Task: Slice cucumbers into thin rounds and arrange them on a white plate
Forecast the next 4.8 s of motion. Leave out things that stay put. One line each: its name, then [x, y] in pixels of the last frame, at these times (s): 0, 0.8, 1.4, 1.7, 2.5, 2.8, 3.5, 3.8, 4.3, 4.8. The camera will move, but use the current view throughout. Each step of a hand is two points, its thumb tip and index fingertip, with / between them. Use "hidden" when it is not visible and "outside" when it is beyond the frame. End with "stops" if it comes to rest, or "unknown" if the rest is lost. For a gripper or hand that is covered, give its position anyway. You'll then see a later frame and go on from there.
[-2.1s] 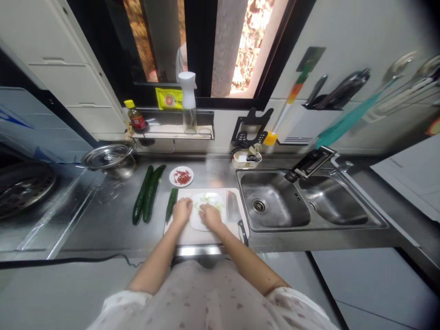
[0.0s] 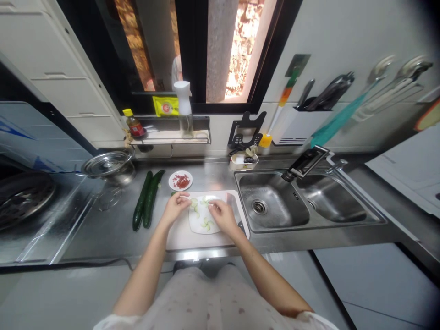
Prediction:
thin cucumber slice: [192, 201] [200, 206] [198, 204] [197, 204] [195, 200] [194, 201] [196, 209] stops
left hand: [191, 201]/[189, 196] [200, 201]/[204, 199] [199, 204]/[195, 192] [199, 204]/[194, 191] [198, 204]/[195, 192] [196, 204]/[195, 196] [193, 212]/[194, 208] stops
right hand: [211, 206]/[207, 203] [205, 201]/[204, 202] [202, 204]/[201, 202] [202, 205]/[200, 205] [201, 201]/[201, 204] [201, 202]/[200, 205] [201, 207]/[198, 208] stops

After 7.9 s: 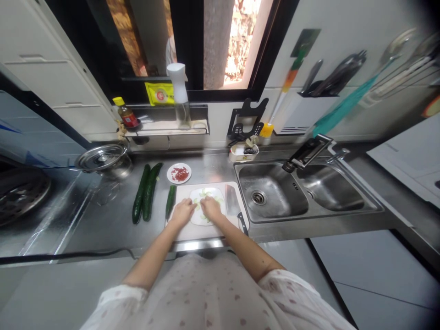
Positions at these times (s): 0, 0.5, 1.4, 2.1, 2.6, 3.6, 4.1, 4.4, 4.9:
left hand: [194, 208]/[196, 208] [195, 206]/[196, 206] [188, 198]/[189, 194] [172, 182]/[172, 179] [172, 177]/[172, 179] [179, 171]/[179, 172] [186, 172]/[188, 171] [195, 177]/[195, 178] [199, 184]/[200, 186]
right hand: [202, 203]/[202, 206] [203, 204]/[201, 203] [227, 207]/[223, 205] [224, 206]/[221, 205] [220, 205]/[217, 205] [220, 204]/[216, 203] [210, 189]/[207, 190] [203, 179]/[201, 183] [201, 185]/[202, 189]

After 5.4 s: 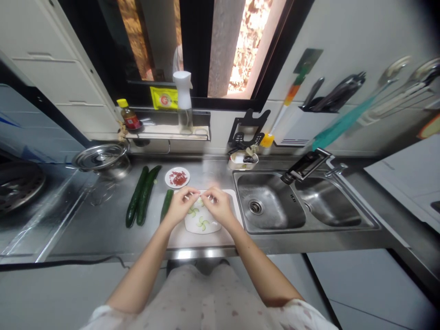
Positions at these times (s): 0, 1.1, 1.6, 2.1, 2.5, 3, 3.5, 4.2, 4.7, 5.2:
left hand: [198, 194]/[198, 195] [196, 198]/[197, 197] [200, 198]/[200, 198] [201, 199]/[200, 198] [199, 198]/[199, 198] [199, 198]/[199, 198] [196, 197]/[197, 198] [176, 195]/[176, 194] [169, 180]/[171, 179] [171, 181]/[171, 182]
right hand: [203, 196]/[203, 199] [204, 199]/[206, 202] [204, 201]/[205, 202] [205, 201]/[205, 202] [206, 199]/[205, 200] [205, 199]/[205, 200] [206, 197]/[206, 198] [220, 210]/[218, 212] [219, 214]/[216, 217] [219, 215]/[216, 217]

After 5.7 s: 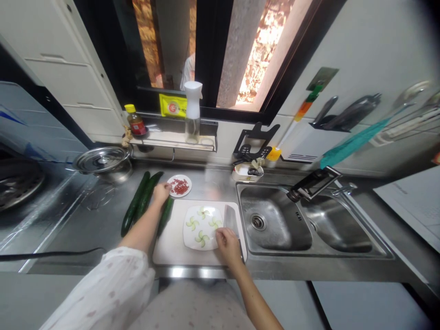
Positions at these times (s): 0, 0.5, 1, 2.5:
right hand: [219, 233]/[215, 234] [218, 233]/[214, 234] [219, 234]/[215, 236] [211, 211]/[209, 210]

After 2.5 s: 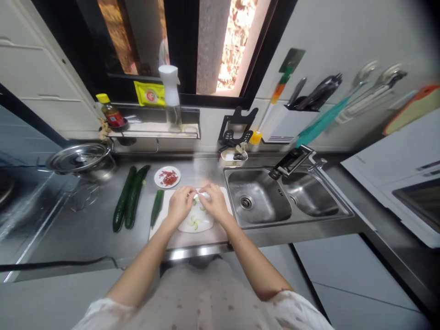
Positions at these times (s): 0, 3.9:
left hand: [194, 192]/[195, 194] [202, 203]/[202, 205]

